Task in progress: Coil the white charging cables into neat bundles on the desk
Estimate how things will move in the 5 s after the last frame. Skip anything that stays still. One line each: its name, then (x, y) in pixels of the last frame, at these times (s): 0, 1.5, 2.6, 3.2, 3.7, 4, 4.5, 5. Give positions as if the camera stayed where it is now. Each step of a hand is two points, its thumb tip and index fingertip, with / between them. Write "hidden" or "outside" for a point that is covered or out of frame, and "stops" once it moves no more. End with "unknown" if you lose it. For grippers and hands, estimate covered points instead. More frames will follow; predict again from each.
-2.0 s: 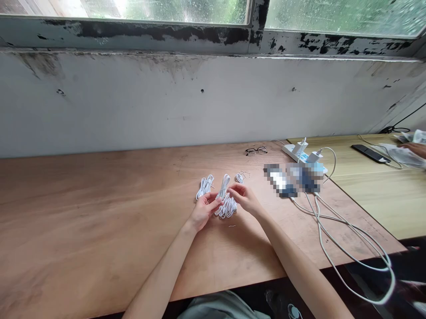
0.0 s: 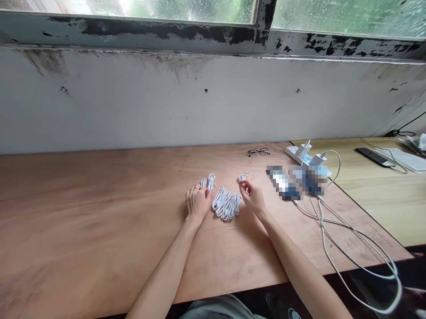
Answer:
coiled white charging cable: (211, 183) (234, 190) stops
left hand: (211, 191)/(209, 193) (227, 199)/(224, 197) (230, 201)/(226, 200) (228, 200)/(224, 199) (226, 199)/(224, 201) (227, 199)/(224, 198) (226, 199)/(223, 197) (227, 200)/(223, 201)
right hand: (241, 187)/(238, 186) (236, 192)/(238, 200) (234, 191)/(239, 201) (233, 189)/(234, 197) (232, 193)/(232, 197) (231, 191)/(233, 199) stops

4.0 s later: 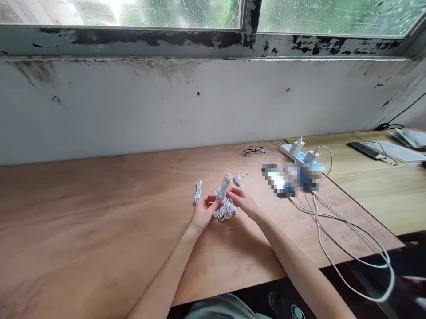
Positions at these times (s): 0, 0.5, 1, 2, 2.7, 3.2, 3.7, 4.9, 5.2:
coiled white charging cable: (224, 188) (223, 191) (222, 190) (219, 198) (208, 196) (210, 193) stops
coiled white charging cable: (198, 191) (198, 191) (198, 191) (198, 191) (198, 191) (196, 191) (196, 187) (218, 195) (218, 192)
left hand: (222, 200)/(220, 199) (221, 199)/(218, 198) (223, 201)/(219, 202) (212, 203)/(215, 203) (208, 204)/(207, 206) (200, 196)/(195, 195) (199, 193)/(197, 193) (218, 202)/(216, 200) (225, 203)/(218, 203)
right hand: (226, 192)/(228, 200) (228, 197)/(231, 204) (227, 194)/(230, 201) (230, 191)/(230, 198) (251, 174)/(249, 179) (246, 178)/(246, 181) (243, 180)/(243, 185) (224, 195)/(225, 201) (225, 197)/(226, 202)

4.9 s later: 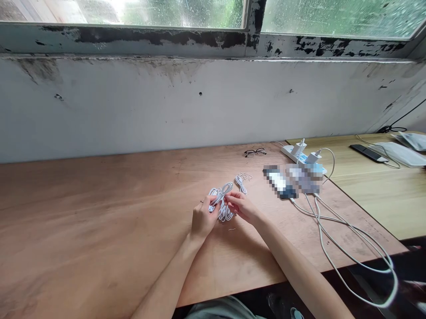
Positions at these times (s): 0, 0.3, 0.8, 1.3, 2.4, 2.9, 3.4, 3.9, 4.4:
coiled white charging cable: (220, 197) (221, 194) (220, 194) (222, 198) (221, 194) (222, 196) (218, 199) (205, 190) (200, 196)
left hand: (219, 203)/(217, 201) (226, 204)/(220, 203) (222, 203)/(219, 202) (223, 204)/(221, 202) (224, 202)/(218, 202) (218, 204)/(220, 202) (213, 204)/(219, 205) (202, 195)/(202, 195) (199, 199)/(199, 200)
right hand: (225, 196)/(226, 202) (226, 197)/(227, 203) (226, 194)/(225, 201) (226, 197)/(228, 201) (225, 197)/(227, 203) (224, 200)/(225, 205) (228, 195)/(229, 202) (252, 176)/(250, 180) (252, 180)/(251, 185)

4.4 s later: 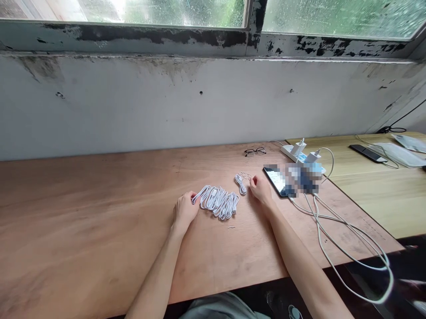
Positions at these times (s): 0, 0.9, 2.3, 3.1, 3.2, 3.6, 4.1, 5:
coiled white charging cable: (240, 184) (240, 184) (216, 190) (221, 192) stops
left hand: (199, 197)/(198, 198) (204, 199)/(202, 200) (220, 196)/(220, 194) (224, 199)/(224, 193) (224, 199)/(223, 193) stops
right hand: (251, 179)/(251, 184) (232, 199)/(240, 210) (219, 203)/(222, 203) (225, 196)/(227, 205) (225, 194)/(227, 204) (224, 196)/(225, 202) (225, 193)/(227, 201) (228, 194)/(227, 200)

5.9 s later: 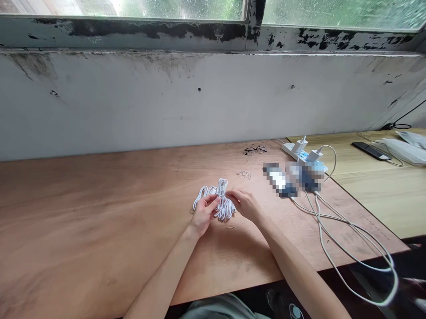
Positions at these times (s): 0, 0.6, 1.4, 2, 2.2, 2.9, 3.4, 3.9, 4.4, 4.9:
coiled white charging cable: (222, 191) (220, 190) (223, 191) (223, 192) (223, 195) (231, 194) (240, 199) (234, 201) (227, 191) (229, 190)
bunch of coiled white cables: (225, 208) (225, 208) (225, 208) (225, 208) (225, 208) (225, 208) (225, 208) (219, 201) (215, 196) (214, 196)
left hand: (222, 199)/(221, 198) (222, 197)/(220, 194) (224, 199)/(222, 196) (223, 199)/(221, 197) (222, 201)/(224, 200) (230, 202)/(231, 199) (241, 203)/(239, 203) (206, 195)/(205, 189) (215, 208)/(208, 190) (199, 195)/(199, 186)
right hand: (227, 196)/(224, 200) (227, 196)/(224, 197) (226, 197)/(225, 203) (227, 196)/(226, 200) (228, 197)/(224, 200) (246, 175)/(244, 179) (245, 182)/(242, 181) (233, 205)/(240, 207) (227, 191)/(229, 193) (236, 188)/(231, 187)

